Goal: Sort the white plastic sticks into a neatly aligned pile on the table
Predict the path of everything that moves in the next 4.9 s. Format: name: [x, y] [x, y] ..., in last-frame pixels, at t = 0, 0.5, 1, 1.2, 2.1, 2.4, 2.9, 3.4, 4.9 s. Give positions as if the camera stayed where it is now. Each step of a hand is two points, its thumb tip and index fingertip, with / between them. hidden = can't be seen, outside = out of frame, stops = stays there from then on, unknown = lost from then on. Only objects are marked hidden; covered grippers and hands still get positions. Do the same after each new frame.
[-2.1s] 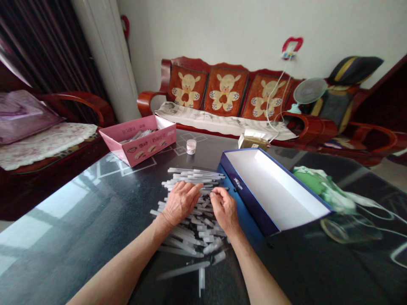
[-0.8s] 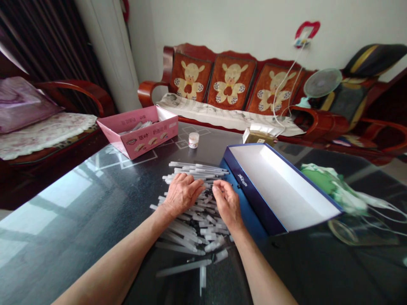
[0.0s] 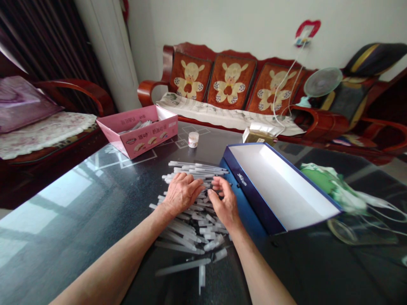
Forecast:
white plastic stick: [194, 180] [194, 181] [195, 181] [194, 181] [194, 181] [193, 181] [176, 176] [189, 168] [209, 183]
right hand: [211, 189]/[213, 180] [213, 187]/[212, 181] [216, 185]/[211, 188] [212, 187]/[210, 185] [213, 189]/[211, 184] [211, 187]/[210, 186] [244, 179]/[239, 180] [227, 181]/[224, 175] [218, 181]/[214, 180]

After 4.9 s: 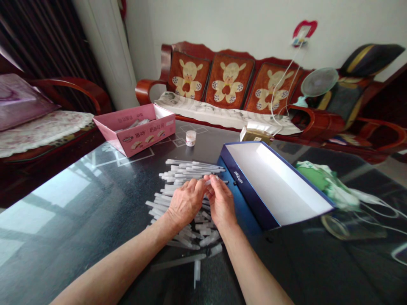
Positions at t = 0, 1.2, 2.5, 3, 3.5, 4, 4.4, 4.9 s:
white plastic stick: [205, 180] [198, 180] [196, 178] stops
left hand: [203, 188]/[203, 186] [194, 184]/[196, 182] [201, 186]/[207, 179] [203, 187]/[203, 182] stops
right hand: [213, 178]/[210, 177] [211, 185]/[205, 182] [206, 185]/[206, 180] [210, 184]/[207, 185] [208, 183]/[205, 181] stops

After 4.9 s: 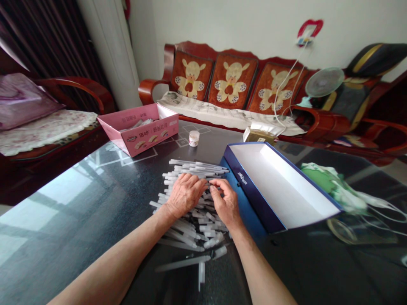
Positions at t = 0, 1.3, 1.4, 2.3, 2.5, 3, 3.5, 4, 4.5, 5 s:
white plastic stick: [198, 179] [197, 179] [197, 179] [196, 179] [194, 178] [181, 175] [181, 172] [176, 163] [187, 165] [202, 179]
left hand: [207, 187]/[205, 184] [207, 188]/[205, 185] [207, 188]/[205, 185] [205, 186]/[204, 182] [204, 184]/[203, 182] [196, 178]/[199, 172] [195, 178]/[201, 173] [185, 170]/[190, 166] [193, 164]/[188, 163] [208, 186]/[207, 181]
right hand: [213, 187]/[210, 183] [214, 185]/[210, 187] [213, 187]/[211, 183] [220, 184]/[215, 182] [215, 188]/[214, 184] [229, 179]/[226, 179] [221, 182]/[227, 171] [215, 185]/[214, 179] [222, 179]/[216, 175] [216, 183]/[214, 180]

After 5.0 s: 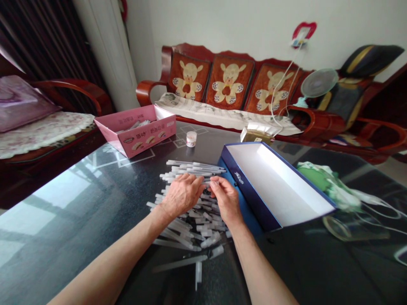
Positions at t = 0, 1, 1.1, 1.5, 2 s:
white plastic stick: [199, 180] [209, 186] [209, 186] [207, 183] [190, 177]
left hand: [205, 186]/[204, 181] [213, 188]/[205, 202] [212, 188]/[207, 202] [209, 190]/[210, 188] [198, 180]/[199, 176]
right hand: [212, 183]/[211, 180] [219, 181]/[215, 180] [218, 181]/[214, 180] [213, 179]/[210, 182] [228, 178]/[224, 173]

